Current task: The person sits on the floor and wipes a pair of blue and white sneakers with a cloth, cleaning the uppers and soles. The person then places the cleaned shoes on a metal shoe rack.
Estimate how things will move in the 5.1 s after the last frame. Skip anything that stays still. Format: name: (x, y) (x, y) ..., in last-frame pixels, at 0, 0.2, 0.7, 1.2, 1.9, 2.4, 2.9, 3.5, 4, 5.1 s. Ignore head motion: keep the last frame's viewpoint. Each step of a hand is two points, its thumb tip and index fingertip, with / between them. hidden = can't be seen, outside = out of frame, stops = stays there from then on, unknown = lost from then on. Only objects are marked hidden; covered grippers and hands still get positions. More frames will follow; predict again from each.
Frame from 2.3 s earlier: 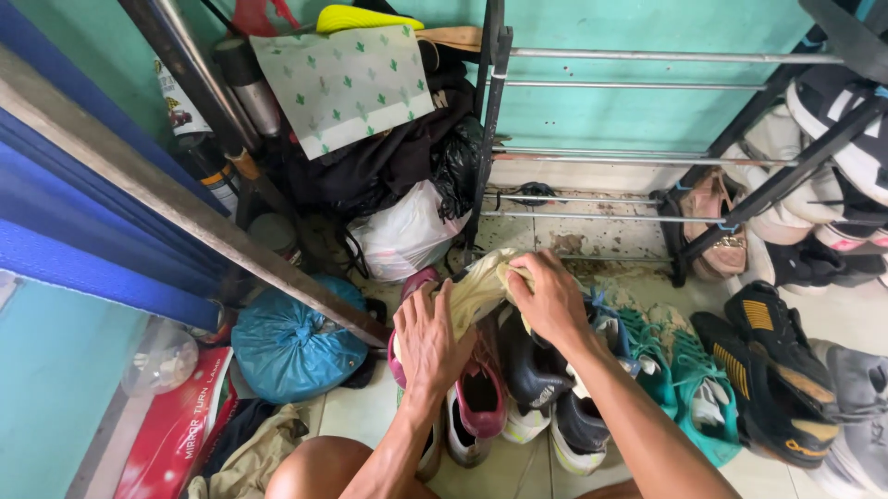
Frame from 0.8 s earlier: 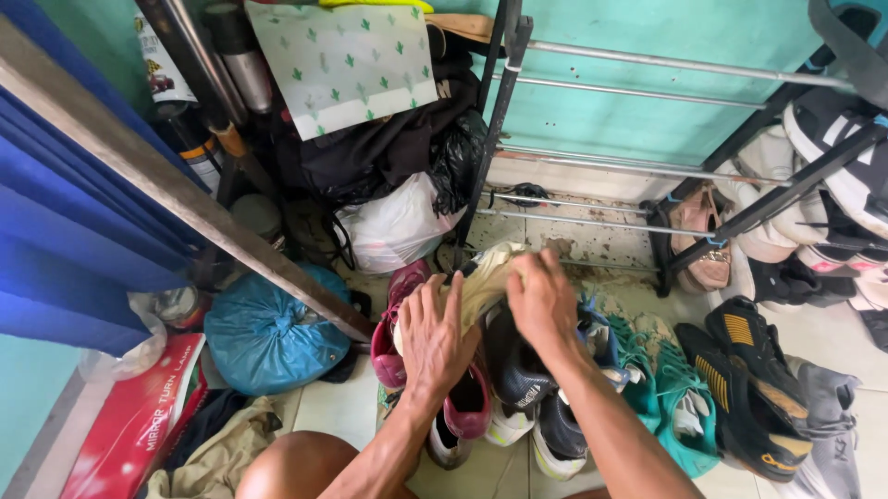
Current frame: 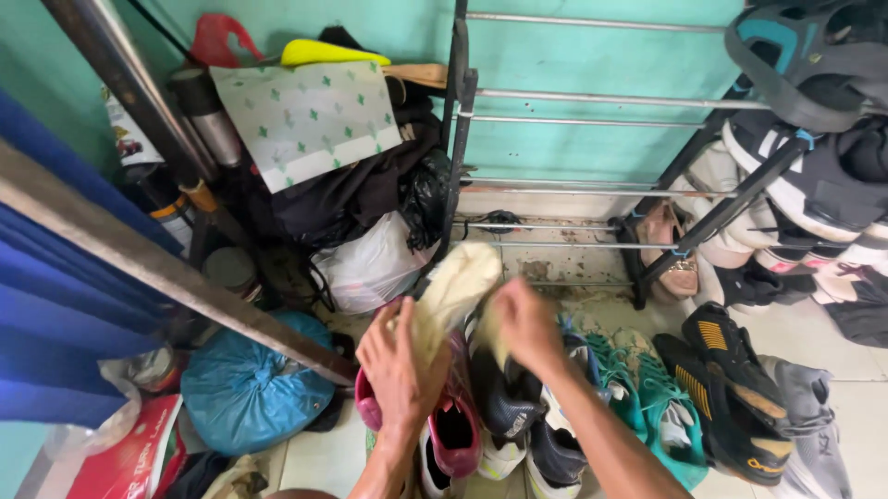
blue and white sneaker: (452, 294) (452, 292) (452, 294) (447, 300) (441, 321) (440, 318) (452, 310) (467, 304) (462, 303) (475, 300)
yellow cleaning cloth with black grip: (493, 327) (519, 283) (468, 334) (495, 294) (468, 333) (457, 338) (461, 358) (486, 342) (500, 335) (520, 290)
left hand: (447, 338)/(405, 301) (447, 335)/(406, 297) (448, 342)/(409, 301) (446, 347)/(411, 303) (445, 354)/(413, 314) (442, 358)/(410, 316) (449, 357)/(416, 316) (467, 356)/(425, 311) (460, 353)/(418, 312) (465, 350)/(438, 311)
right hand: (502, 302)/(497, 305) (541, 257)/(539, 257) (478, 308)/(478, 309) (509, 271)/(511, 266) (471, 323)/(465, 305) (460, 334)/(450, 315) (466, 345)/(448, 334) (496, 325)/(487, 310) (508, 327)/(497, 318) (521, 268)/(521, 255)

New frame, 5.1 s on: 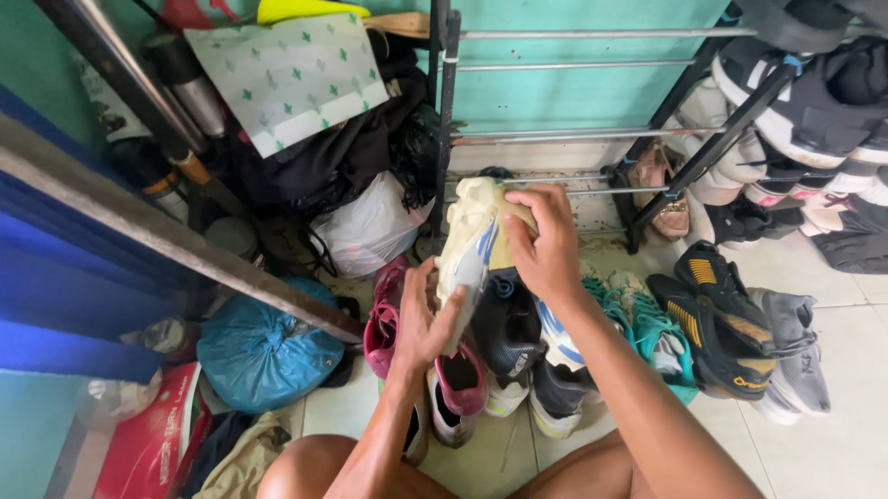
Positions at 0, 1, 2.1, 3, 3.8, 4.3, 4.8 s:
blue and white sneaker: (469, 247) (446, 275) (452, 271) (455, 297) (446, 301) (449, 298) (458, 294)
yellow cleaning cloth with black grip: (511, 231) (442, 243) (466, 247) (494, 280) (467, 333) (486, 288) (509, 296)
left hand: (463, 293)/(434, 260) (476, 294)/(438, 237) (457, 298)/(429, 238) (463, 313)/(438, 270) (448, 339)/(425, 297) (445, 333)/(422, 296) (446, 326)/(425, 293)
right hand: (511, 210)/(510, 197) (452, 241)/(442, 238) (476, 244)/(467, 257) (503, 262)/(495, 252) (457, 304)/(448, 299) (491, 272)/(488, 262) (523, 269)/(500, 247)

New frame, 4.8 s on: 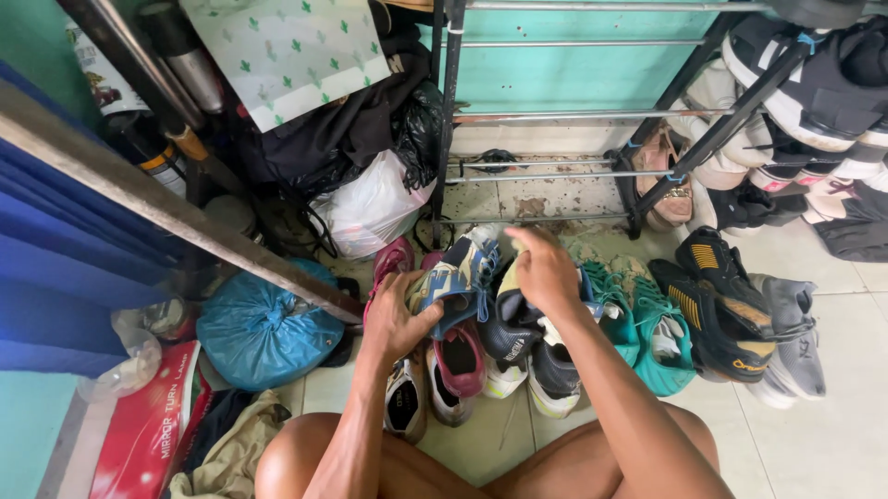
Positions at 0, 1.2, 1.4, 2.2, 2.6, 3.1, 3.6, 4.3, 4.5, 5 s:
blue and white sneaker: (458, 277) (467, 272) (464, 269) (477, 262) (431, 203) (500, 240) (515, 204) (480, 169) (482, 171) (464, 182)
yellow cleaning cloth with black grip: (509, 280) (517, 289) (519, 287) (518, 282) (486, 325) (457, 287) (483, 260) (441, 269) (444, 269) (452, 268)
left hand: (445, 309)/(424, 276) (437, 313)/(421, 265) (427, 308)/(420, 259) (430, 297)/(441, 258) (408, 250)/(403, 250) (475, 254)/(460, 263) (487, 227)/(475, 247) (469, 235)/(450, 255) (489, 259)/(474, 254) (468, 240)/(446, 226)
right hand: (523, 254)/(501, 231) (514, 267)/(505, 262) (518, 265)/(499, 241) (505, 257)/(510, 246) (465, 312)/(467, 312) (519, 225)/(510, 225) (520, 212)/(520, 216) (492, 194)/(487, 193) (499, 194)/(492, 195) (474, 201)/(478, 200)

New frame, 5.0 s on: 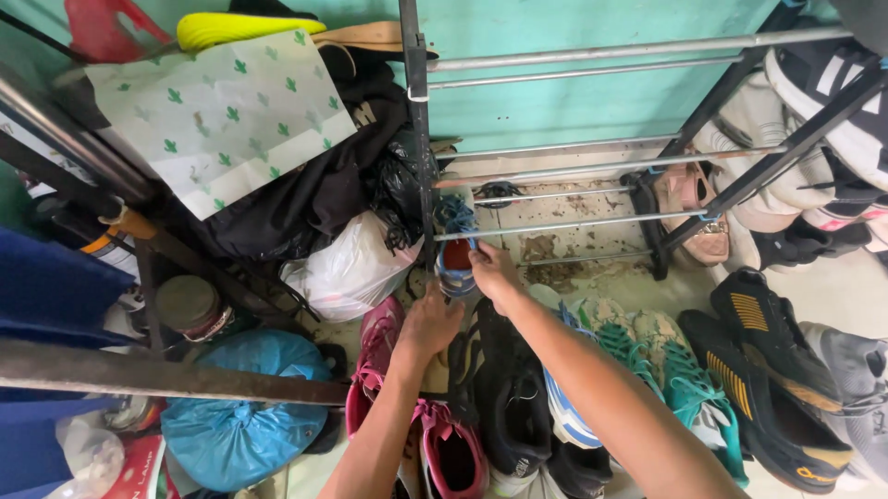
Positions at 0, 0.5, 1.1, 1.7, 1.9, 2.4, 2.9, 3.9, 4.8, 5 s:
blue and white sneaker: (455, 245) (454, 245) (467, 294) stops
blue and white sneaker: (563, 392) (563, 392) (563, 392) (591, 387) (548, 355) (383, 347) (471, 359) (520, 399) (528, 402) (526, 394)
yellow cleaning cloth with black grip: (436, 374) (436, 374) (436, 374) (436, 374) (436, 374) (442, 352) (607, 303) (532, 320) (586, 327) (592, 334)
left hand: (465, 302)/(441, 280) (473, 301)/(441, 279) (485, 300)/(478, 278) (577, 378)/(542, 346) (536, 370)/(485, 305) (375, 365)/(349, 317) (443, 368)/(434, 315) (477, 391)/(503, 347) (495, 423)/(512, 396) (490, 414)/(504, 387)
right hand: (472, 250)/(477, 246) (469, 263)/(470, 253) (530, 278)/(515, 270) (588, 339)/(585, 315) (565, 345)/(555, 302) (437, 405)/(438, 354) (630, 295)/(631, 285) (529, 340)/(517, 318) (571, 328)/(570, 305) (579, 324)/(588, 299)

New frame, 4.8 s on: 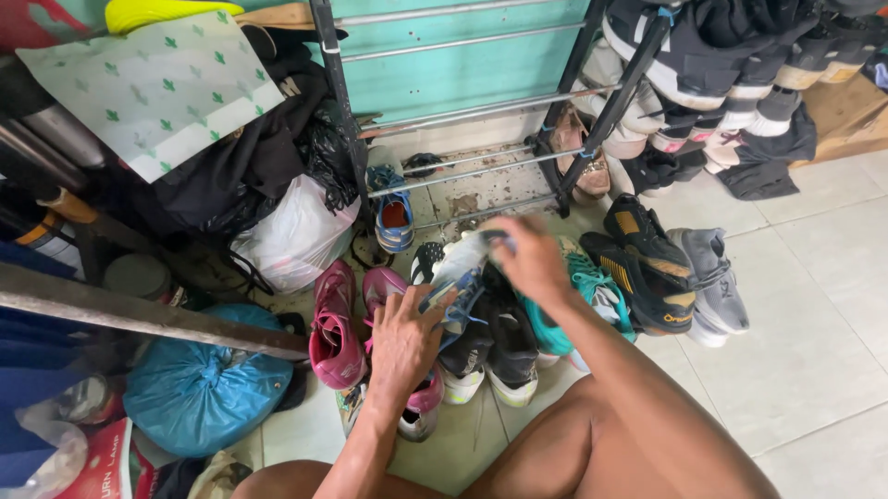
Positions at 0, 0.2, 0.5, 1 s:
yellow cleaning cloth with black grip: (499, 240) (502, 240) (497, 235) (484, 250)
left hand: (441, 332)/(450, 307) (435, 326)/(443, 301) (432, 321)/(443, 299) (439, 338)/(420, 293)

